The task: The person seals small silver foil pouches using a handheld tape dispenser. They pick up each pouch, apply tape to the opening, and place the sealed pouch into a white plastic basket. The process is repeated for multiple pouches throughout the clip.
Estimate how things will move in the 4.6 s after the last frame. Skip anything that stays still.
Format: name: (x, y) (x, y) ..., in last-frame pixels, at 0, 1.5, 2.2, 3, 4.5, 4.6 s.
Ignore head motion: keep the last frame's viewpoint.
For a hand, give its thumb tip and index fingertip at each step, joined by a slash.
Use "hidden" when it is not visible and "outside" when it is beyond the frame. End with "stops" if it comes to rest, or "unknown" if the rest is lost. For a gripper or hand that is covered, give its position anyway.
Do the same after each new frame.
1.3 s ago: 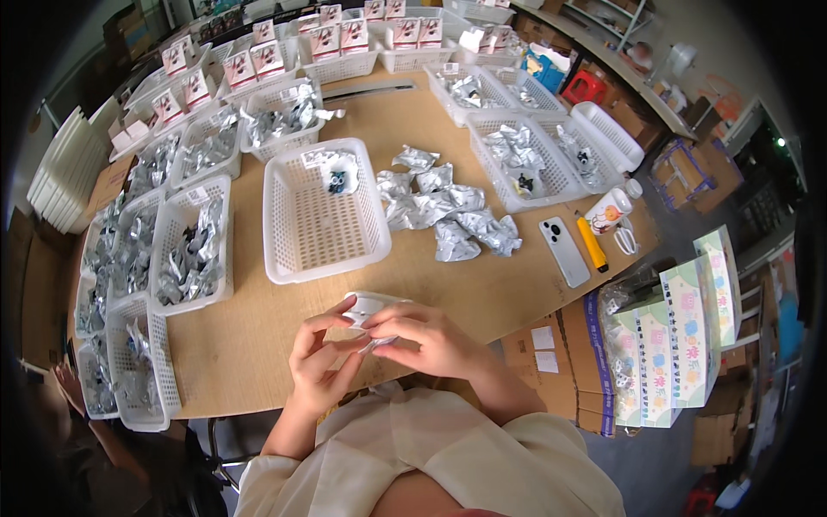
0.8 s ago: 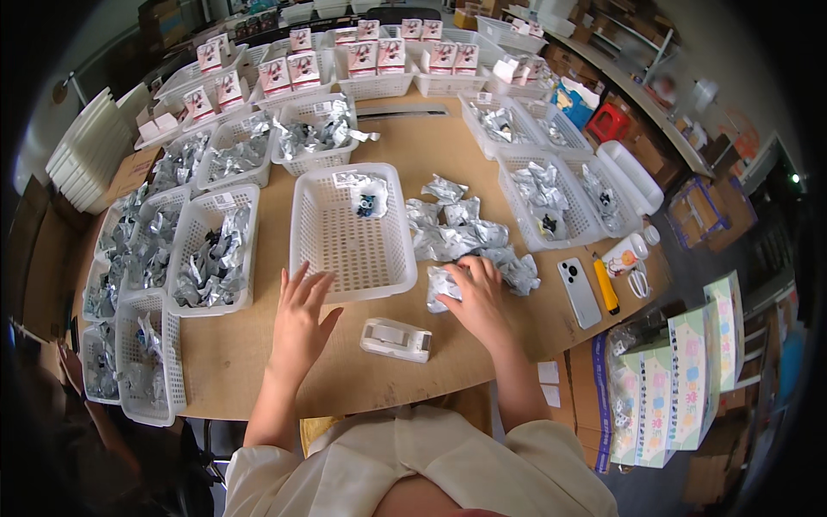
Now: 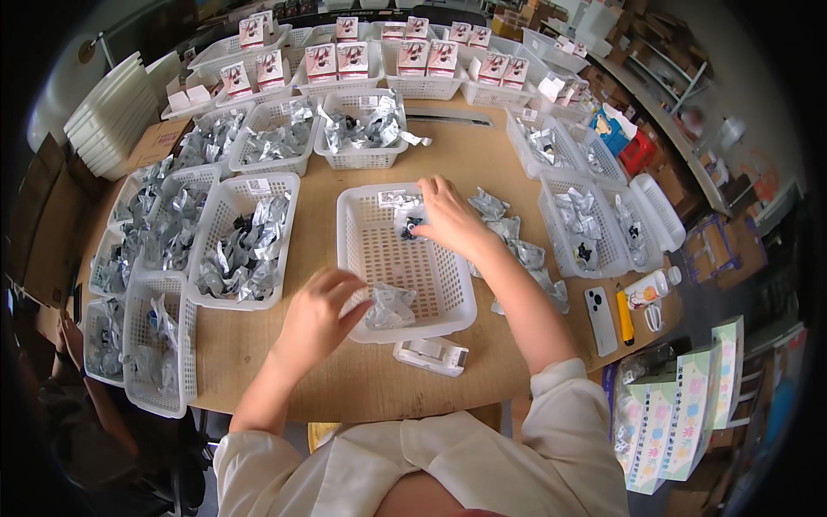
white plastic basket: (404, 261) (379, 267) stops
open foil pouch with dark figurine: (410, 224) (434, 186) stops
silver foil pouch: (505, 229) (505, 229) (505, 229) (505, 229) (459, 224) (457, 224)
left hand: (366, 307)/(359, 286) (321, 260)/(309, 215) (367, 322)/(375, 294) (378, 303)/(384, 269) (371, 289)/(388, 262) (369, 280)/(383, 251)
right hand: (417, 229)/(423, 186) (460, 200)/(468, 171) (402, 313)/(394, 279) (482, 277)/(478, 247) (466, 243)/(469, 213) (467, 242)/(471, 213)

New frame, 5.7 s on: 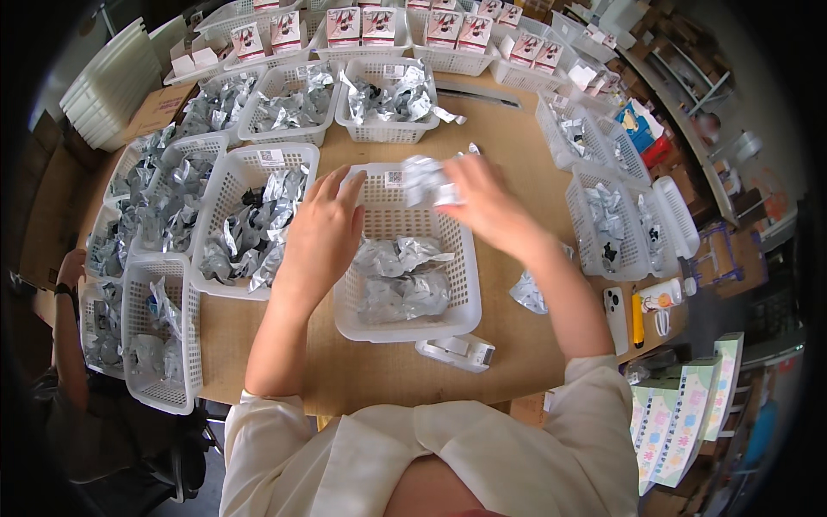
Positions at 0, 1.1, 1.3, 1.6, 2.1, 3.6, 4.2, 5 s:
silver foil pouch: (428, 182) (422, 221) (422, 221) (422, 221) (422, 221) hidden hidden hidden
silver foil pouch: hidden (551, 250) (537, 209) (372, 283) hidden hidden hidden hidden
silver foil pouch: (529, 292) (529, 292) (529, 292) (529, 292) (529, 292) (529, 292) (532, 275) hidden
silver foil pouch: (563, 278) (563, 278) (563, 278) (563, 278) (563, 278) (406, 240) hidden hidden
left hand: (357, 208)/(363, 178) (392, 231)/(403, 194) (367, 210)/(370, 181) (365, 245)/(367, 225) (386, 312)/(397, 267) (372, 239)/(394, 220) (371, 236)/(384, 203) (376, 291)/(377, 271)
right hand: (443, 210)/(451, 171) (550, 258)/(553, 230) (528, 223)/(548, 196) (380, 302)/(375, 265) (583, 278)/(581, 237) (426, 244)/(423, 214) (530, 290)/(533, 256) (582, 312)/(583, 278)

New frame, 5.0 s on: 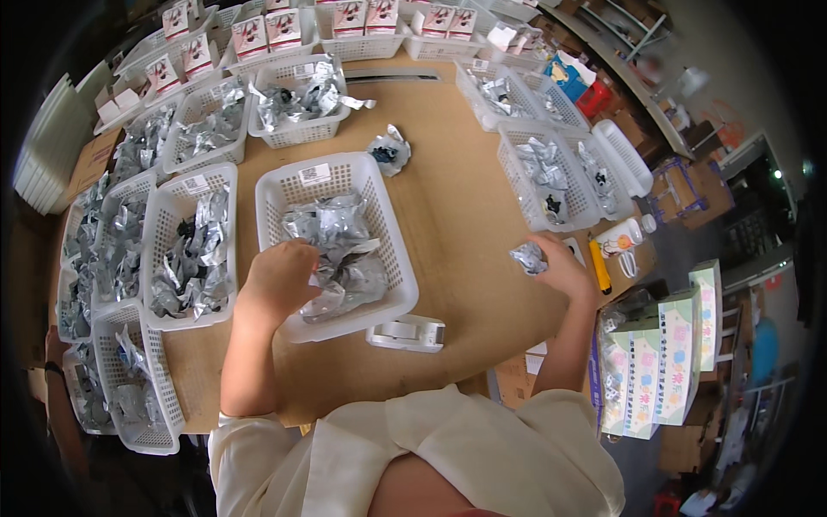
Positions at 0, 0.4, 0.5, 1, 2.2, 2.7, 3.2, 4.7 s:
white tape dispenser: (406, 333) (406, 333) (406, 333) (406, 333) (406, 333) (402, 336) (441, 337) (451, 336)
white plastic basket: (335, 244) (335, 244) (335, 244) (335, 244) (335, 244) (329, 241) (413, 172) (430, 93)
open foil pouch with dark figurine: (389, 151) (389, 151) (389, 151) (385, 151) (431, 89) stops
silver foil pouch: (529, 257) (457, 230) (383, 248) (368, 284) (368, 284) (368, 284) hidden hidden
left hand: (313, 294)/(309, 273) (290, 275)/(289, 246) (295, 277)/(296, 245) (330, 296)/(332, 270) (268, 284)/(254, 241) (284, 304)/(264, 270) (372, 208)/(357, 189) (291, 125)/(287, 126)
right hand: (534, 270)/(528, 236) (454, 262)/(467, 213) (392, 283)/(402, 229) (379, 174)/(373, 144) (353, 265)/(338, 225) (418, 351)/(416, 313) (467, 350)/(486, 301) (449, 356)/(454, 303)

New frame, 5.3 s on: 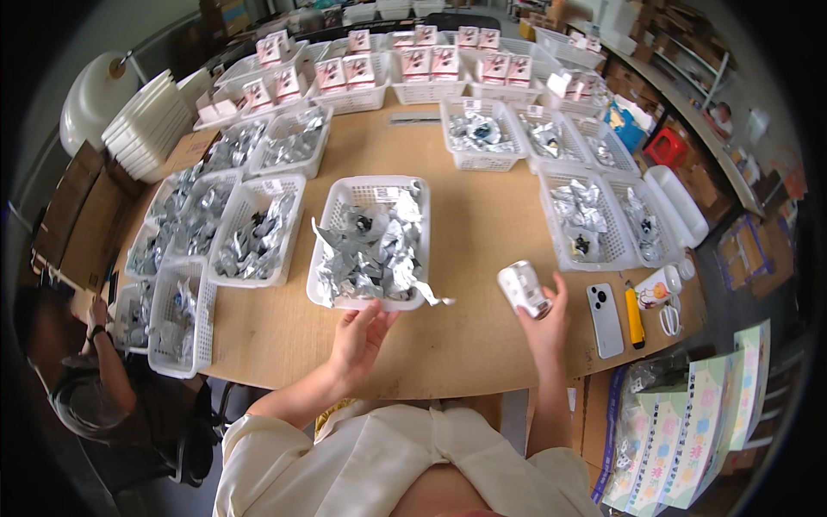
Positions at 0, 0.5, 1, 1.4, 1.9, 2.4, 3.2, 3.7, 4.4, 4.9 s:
white tape dispenser: (523, 290) (511, 277) stops
white plastic basket: (372, 243) (368, 259) (367, 233) (367, 216) stops
silver foil pouch with torn strip: (336, 265) (336, 265) (336, 265) (336, 265) (302, 211) (389, 311) (414, 335) (425, 342) (414, 313) (414, 313)
left hand: (375, 302)/(375, 303) (315, 339)/(320, 330) (307, 276)/(318, 265) (332, 252)/(307, 221) (317, 223)/(301, 203) (370, 323)/(368, 271) (410, 351)/(419, 342) (407, 350)/(429, 325) (402, 301)/(409, 299) (404, 309)/(410, 305)
right hand: (521, 309)/(556, 275) (520, 296)/(530, 274) (460, 240)/(443, 237) (468, 229)/(452, 213) (469, 243)/(474, 223) (393, 324)/(393, 299) (425, 346)/(425, 333) (406, 342)/(413, 313) (437, 322)/(441, 306) (444, 311)/(445, 298)

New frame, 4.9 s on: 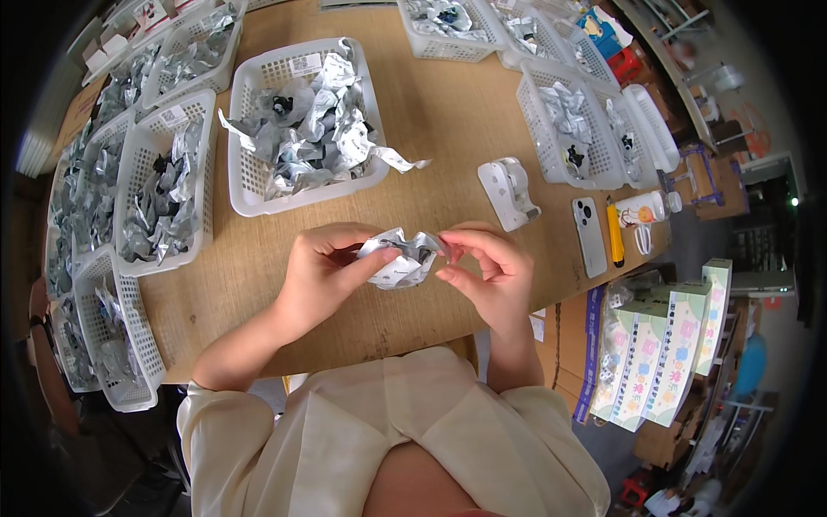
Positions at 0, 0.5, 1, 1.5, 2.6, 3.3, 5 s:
white tape dispenser: (508, 193) (508, 193) (508, 193) (508, 193) (508, 193) (508, 193) (456, 200)
silver foil pouch with torn strip: (402, 260) (402, 278) (382, 270) (400, 271) (415, 276) (420, 267) (439, 257)
left hand: (388, 256)/(393, 248) (394, 257)/(402, 252) (374, 241)/(379, 235) (375, 246)/(386, 241) (395, 274)/(407, 252) (395, 274)/(405, 256) (422, 247)/(431, 237)
right hand: (443, 253)/(444, 236) (431, 261)/(434, 251) (411, 278)/(409, 266) (433, 265)/(438, 264) (452, 266)/(435, 264) (447, 256)/(442, 245) (499, 209)/(494, 209)

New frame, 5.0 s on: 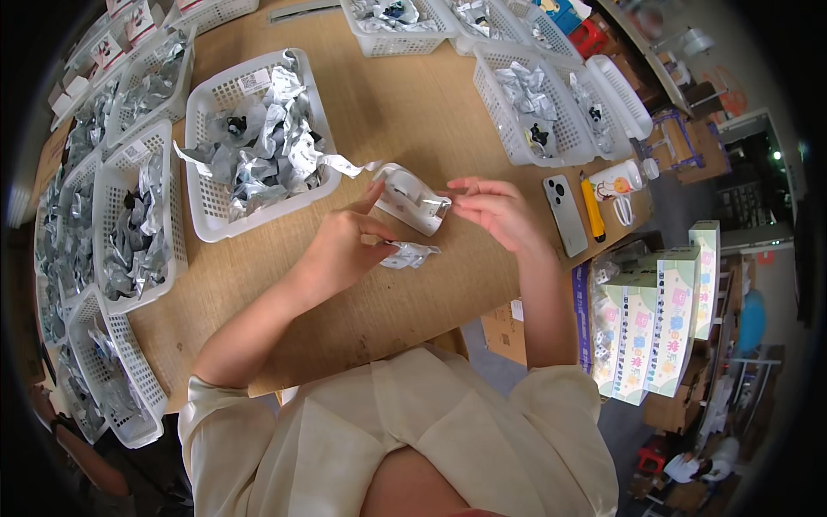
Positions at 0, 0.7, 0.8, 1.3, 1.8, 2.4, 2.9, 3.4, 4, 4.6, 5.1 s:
silver foil pouch with torn strip: (408, 256) (409, 244) (418, 231) (402, 217) (409, 212) (404, 223) (398, 258) (402, 262) (400, 263) (423, 218) (410, 211)
left hand: (389, 248)/(396, 238) (386, 246)/(391, 234) (387, 245)/(393, 234) (383, 248)/(382, 257) (369, 236)/(372, 240) (377, 238)/(380, 220) (380, 256)/(390, 246) (392, 254)/(393, 244) (389, 254)/(390, 245) (392, 238)/(394, 225) (394, 246)/(400, 235)
right hand: (464, 200)/(459, 200) (486, 229)/(480, 227) (473, 244)/(469, 241) (444, 235)/(442, 238) (433, 227)/(428, 226) (423, 225)/(436, 198) (465, 194)/(464, 190) (442, 199)/(443, 200) (456, 218)/(452, 219) (465, 246)/(465, 238) (424, 232)/(422, 222)

